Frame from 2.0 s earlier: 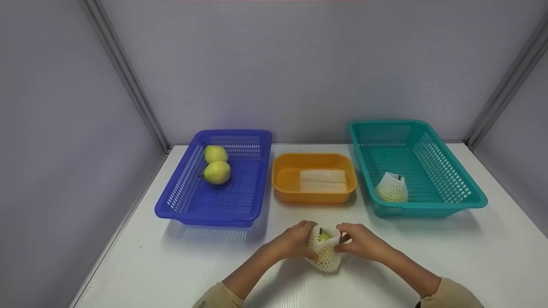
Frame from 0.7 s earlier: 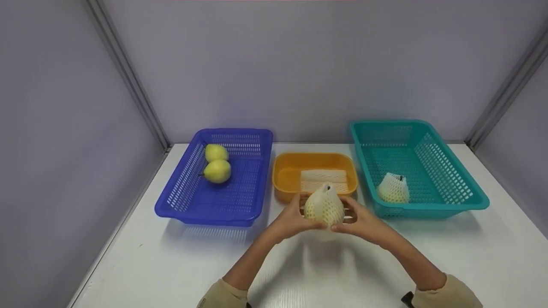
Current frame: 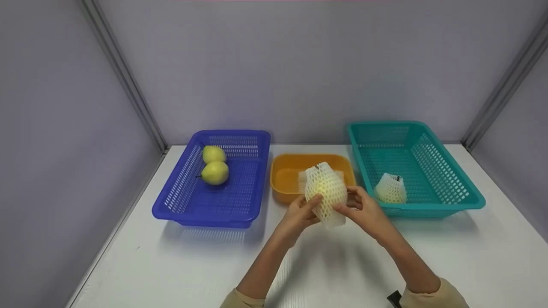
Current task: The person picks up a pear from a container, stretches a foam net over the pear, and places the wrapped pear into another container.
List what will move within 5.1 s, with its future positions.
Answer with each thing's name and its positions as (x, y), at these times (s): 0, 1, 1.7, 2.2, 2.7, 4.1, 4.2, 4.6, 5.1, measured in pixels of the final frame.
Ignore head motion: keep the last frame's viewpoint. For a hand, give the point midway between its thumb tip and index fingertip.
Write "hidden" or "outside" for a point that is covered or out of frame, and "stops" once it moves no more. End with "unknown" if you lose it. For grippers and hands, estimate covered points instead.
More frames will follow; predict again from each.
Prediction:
yellow pear: (325, 190) (319, 207) (323, 205) (329, 210) (328, 207) (422, 161) (430, 159) (440, 162) (433, 178)
white foam net: (325, 192) (318, 208) (323, 207) (329, 210) (328, 205) (423, 161) (433, 158) (442, 161) (434, 177)
left hand: (319, 194) (314, 199) (314, 194) (324, 212) (327, 207) (373, 192) stops
right hand: (337, 196) (334, 208) (330, 202) (337, 202) (339, 195) (431, 156) (439, 153) (450, 155) (439, 169)

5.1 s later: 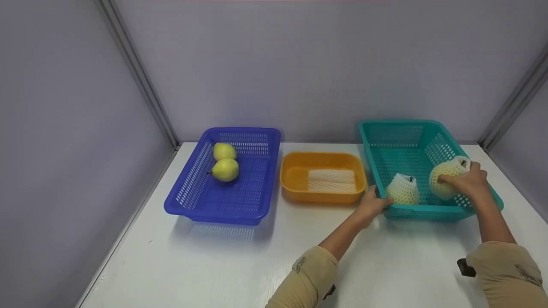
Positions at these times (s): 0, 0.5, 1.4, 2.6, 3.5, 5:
yellow pear: (448, 180) (442, 189) stops
white foam net: (449, 178) (442, 187) stops
left hand: (386, 192) (386, 192) (385, 192) (384, 192) (316, 192) (264, 207)
right hand: (455, 170) (446, 180) (438, 189) (450, 173) (456, 167) (282, 188)

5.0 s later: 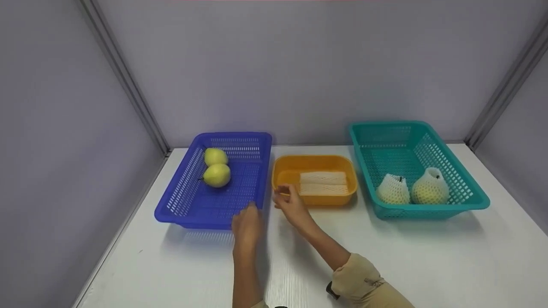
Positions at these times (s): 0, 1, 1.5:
left hand: (256, 212) (252, 203) (233, 155)
right hand: (274, 192) (256, 201) (258, 203)

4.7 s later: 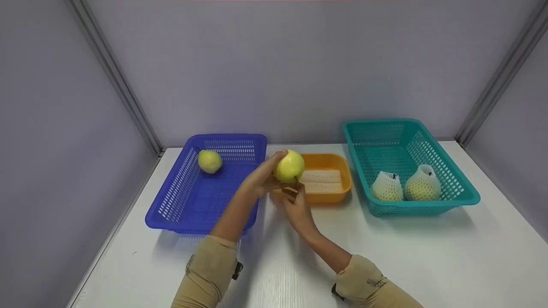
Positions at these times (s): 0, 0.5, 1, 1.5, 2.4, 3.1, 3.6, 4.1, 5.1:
yellow pear: (289, 167) (299, 177) (311, 193) (319, 214) (317, 237) stops
left hand: (288, 155) (297, 166) (305, 184) (312, 203) (314, 232) (314, 231) (313, 231) (295, 206) (273, 185)
right hand: (283, 190) (304, 183) (311, 194) (319, 213) (318, 236) (318, 234) (318, 232) (323, 225) (320, 193)

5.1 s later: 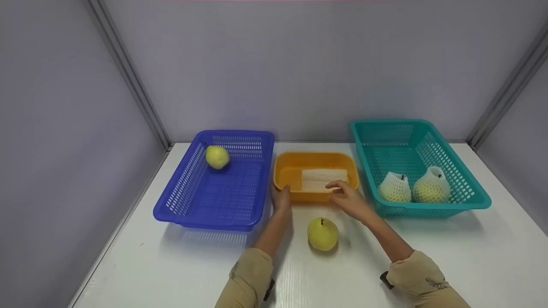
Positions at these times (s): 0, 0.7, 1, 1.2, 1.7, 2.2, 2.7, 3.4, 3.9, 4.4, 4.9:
white foam net: (325, 175) (325, 175) (321, 179) (321, 180) (320, 181) (318, 185) (319, 179) (331, 161) (341, 163) (347, 180) (346, 192)
right hand: (326, 192) (329, 177) (329, 178) (330, 179) (330, 183) (328, 186) (330, 182) (339, 167) (346, 169) (348, 180) (343, 193)

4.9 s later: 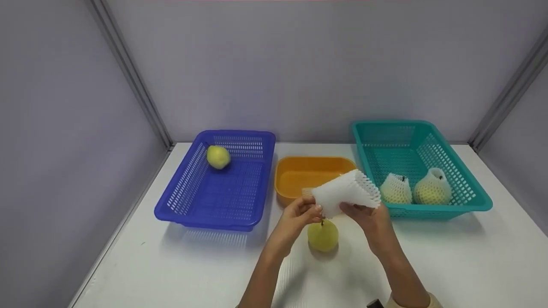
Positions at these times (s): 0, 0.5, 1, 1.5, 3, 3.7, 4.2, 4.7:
white foam net: (345, 193) (338, 191) (334, 196) (334, 210) (323, 224) (322, 232) stops
left hand: (319, 204) (316, 200) (317, 198) (325, 199) (307, 219) (305, 224) (303, 227) (309, 228)
right hand: (343, 194) (346, 192) (335, 195) (352, 192) (334, 218) (334, 224) stops

